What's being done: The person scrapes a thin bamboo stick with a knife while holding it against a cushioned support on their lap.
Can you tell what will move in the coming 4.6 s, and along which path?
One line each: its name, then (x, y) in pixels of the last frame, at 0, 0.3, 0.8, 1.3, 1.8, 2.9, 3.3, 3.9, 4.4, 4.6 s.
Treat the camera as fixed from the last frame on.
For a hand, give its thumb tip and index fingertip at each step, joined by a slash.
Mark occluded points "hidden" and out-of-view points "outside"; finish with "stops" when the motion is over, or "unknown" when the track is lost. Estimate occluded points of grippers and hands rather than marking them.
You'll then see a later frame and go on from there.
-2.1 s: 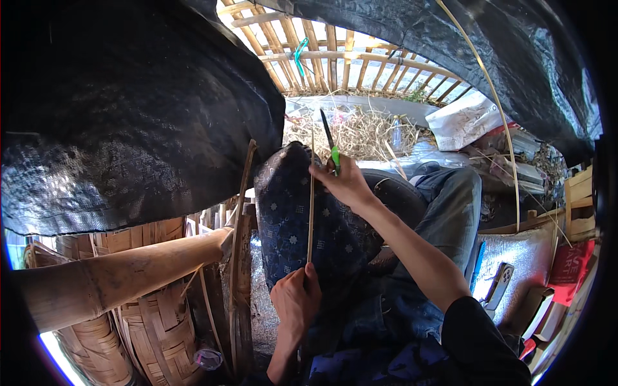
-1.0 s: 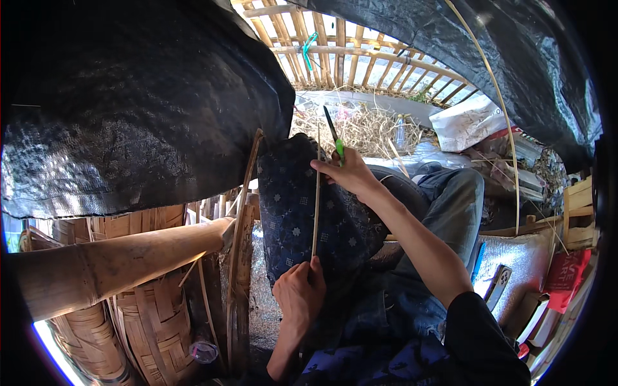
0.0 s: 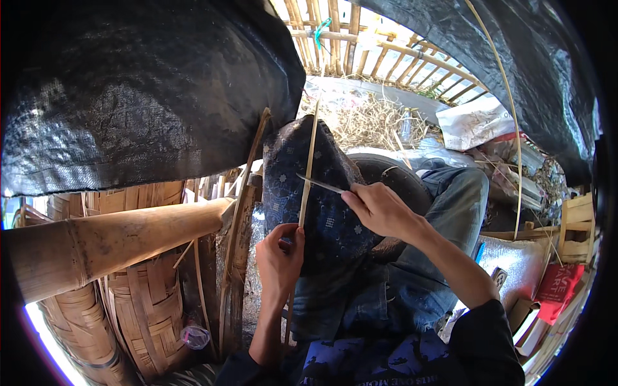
thin bamboo stick: (301, 222) (315, 216) (321, 217) (327, 221) (330, 219) (322, 225) (308, 220) (314, 226) (309, 213) (305, 217)
knife with green handle: (336, 190) (338, 200) (344, 203) (345, 206) (349, 160) (332, 163) (330, 183) (328, 167) (331, 149) (335, 185)
left hand: (299, 229)/(297, 229) (312, 231)/(308, 230) (320, 228)/(314, 232) (327, 234)/(323, 240) (327, 235)/(322, 242) (318, 246)/(316, 254) (305, 239)/(311, 247) (312, 247)/(315, 254) (304, 234)/(307, 255) (301, 235)/(307, 259)
right hand: (346, 195)/(360, 202) (347, 208)/(366, 213) (351, 213)/(369, 219) (350, 217)/(368, 222) (351, 169)/(364, 180) (336, 172)/(351, 179) (341, 188)/(353, 197) (332, 176)/(349, 184) (342, 154)/(353, 166) (345, 190)/(359, 199)

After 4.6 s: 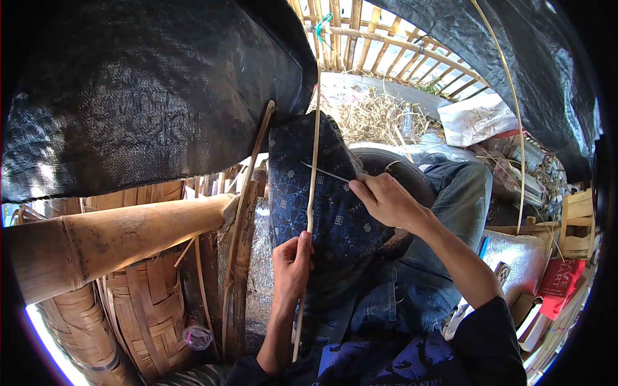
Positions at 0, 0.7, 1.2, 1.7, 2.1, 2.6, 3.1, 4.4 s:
thin bamboo stick: (310, 212) (320, 219) (312, 217) (311, 216) (312, 216) (324, 210) (319, 212) (303, 213)
knife with green handle: (341, 179) (333, 171) (349, 131) (337, 149) (340, 129) (341, 109) (347, 162) (328, 143)
left hand: (307, 231)/(313, 256) (317, 240)/(320, 260) (308, 234)/(315, 256) (304, 235)/(313, 258) (307, 236)/(317, 259) (319, 241)/(318, 257) (313, 237)/(315, 257) (299, 234)/(309, 258)
right hand: (352, 184)/(364, 194) (337, 179)/(356, 190) (349, 128)/(357, 143) (344, 156)/(354, 161) (341, 125)/(352, 138) (343, 112)/(356, 129) (352, 153)/(361, 169) (337, 138)/(345, 153)

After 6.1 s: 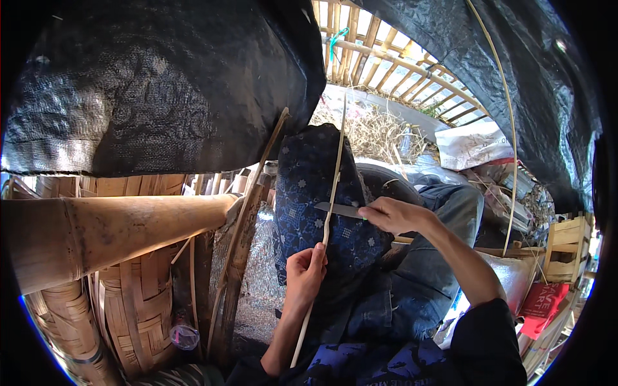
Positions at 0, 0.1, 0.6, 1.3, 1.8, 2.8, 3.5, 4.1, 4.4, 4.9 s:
thin bamboo stick: (327, 224) (329, 225) (330, 222) (339, 224) (342, 224) (321, 212) (328, 215) (324, 215) (323, 219) (333, 218)
knife with green handle: (352, 211) (355, 214) (354, 217) (353, 218) (355, 245) (347, 205) (357, 172) (341, 216) (356, 183) (354, 207)
left hand: (320, 243)/(325, 266) (323, 244)/(329, 267) (325, 241)/(325, 259) (335, 240)/(327, 257) (337, 243)/(329, 258) (324, 218)/(324, 225) (325, 224)/(327, 248) (321, 220)/(326, 242) (318, 236)/(325, 249) (328, 233)/(333, 245)
right hand: (360, 213)/(378, 225) (363, 216)/(377, 230) (359, 213)/(378, 230) (358, 215)/(374, 234) (362, 231)/(381, 248) (346, 222)/(349, 224) (369, 179)/(368, 186) (352, 212)/(354, 226) (363, 190)/(357, 206) (368, 213)/(371, 209)

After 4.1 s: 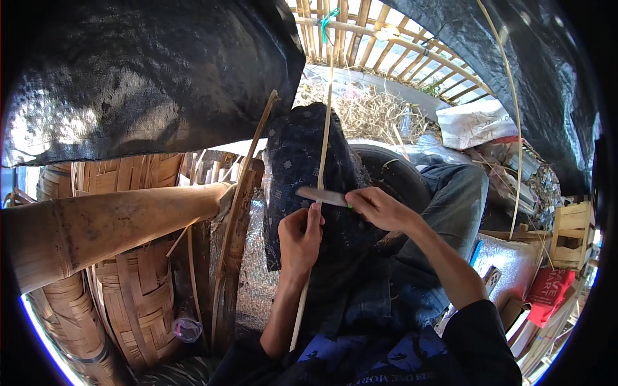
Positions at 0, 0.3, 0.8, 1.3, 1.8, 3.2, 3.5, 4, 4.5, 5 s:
thin bamboo stick: (319, 198) (318, 202) (328, 201) (327, 204) (337, 212) (328, 206) (334, 213) (337, 213) (335, 212) (336, 217)
knife with green handle: (338, 199) (352, 163) (350, 188) (340, 183) (360, 203) (363, 175) (368, 150) (364, 173) (373, 162) (374, 168)
left hand: (315, 204)/(322, 227) (313, 221)/(321, 235) (323, 217)/(330, 230) (322, 218)/(331, 234) (336, 225)/(331, 229) (324, 227)/(316, 231) (331, 233)/(324, 238) (331, 233)/(325, 241) (332, 231)/(326, 237) (334, 234)/(328, 244)
right hand: (349, 195)/(352, 209) (359, 171)/(355, 188) (365, 195)/(369, 190) (346, 195)/(359, 190) (369, 210)/(383, 211) (377, 182)/(377, 180) (379, 153)/(386, 161) (371, 174)/(379, 186) (382, 165)/(388, 174) (382, 170)/(392, 180)

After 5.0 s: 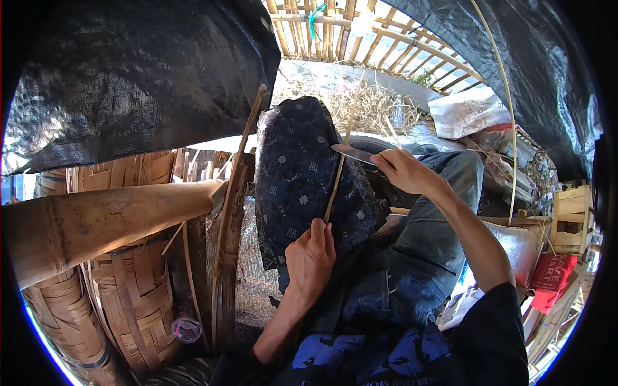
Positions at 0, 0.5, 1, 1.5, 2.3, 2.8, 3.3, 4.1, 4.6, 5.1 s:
thin bamboo stick: (329, 207) (329, 205) (327, 202) (327, 204) (331, 207) (329, 206) (319, 203) (328, 210) (305, 195) (306, 196)
knife with green handle: (366, 157) (361, 181) (360, 183) (354, 187) (357, 193) (353, 188) (365, 147) (368, 147) (333, 114) (337, 131)
left hand: (328, 225)/(322, 235) (327, 222)/(321, 230) (323, 222)/(315, 229) (326, 222)/(319, 231) (330, 223)/(323, 231) (327, 224)/(320, 229) (318, 222)/(311, 232) (323, 236)/(315, 245) (303, 221)/(297, 231) (305, 223)/(300, 233)
right hand: (373, 159)/(385, 168) (367, 182)/(378, 192) (368, 194)/(377, 209) (362, 187)/(372, 197) (363, 198)/(373, 211) (364, 188)/(370, 198) (377, 151)/(379, 169) (374, 144)/(386, 155) (342, 114)/(353, 126) (346, 128)/(361, 145)

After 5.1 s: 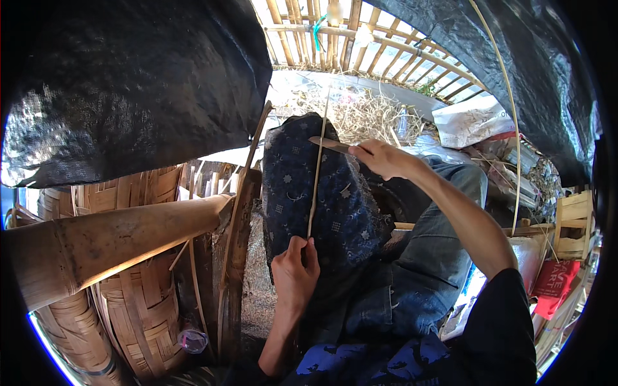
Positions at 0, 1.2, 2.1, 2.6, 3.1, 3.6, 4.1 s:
knife with green handle: (343, 148) (337, 181) (344, 147) (343, 160) (345, 168) (340, 200) (340, 140)
right hand: (352, 145)/(366, 161) (347, 182)/(362, 193) (351, 148)/(360, 154) (351, 165)/(359, 171) (361, 175)/(367, 176) (347, 210)/(367, 209) (352, 148)/(363, 158)

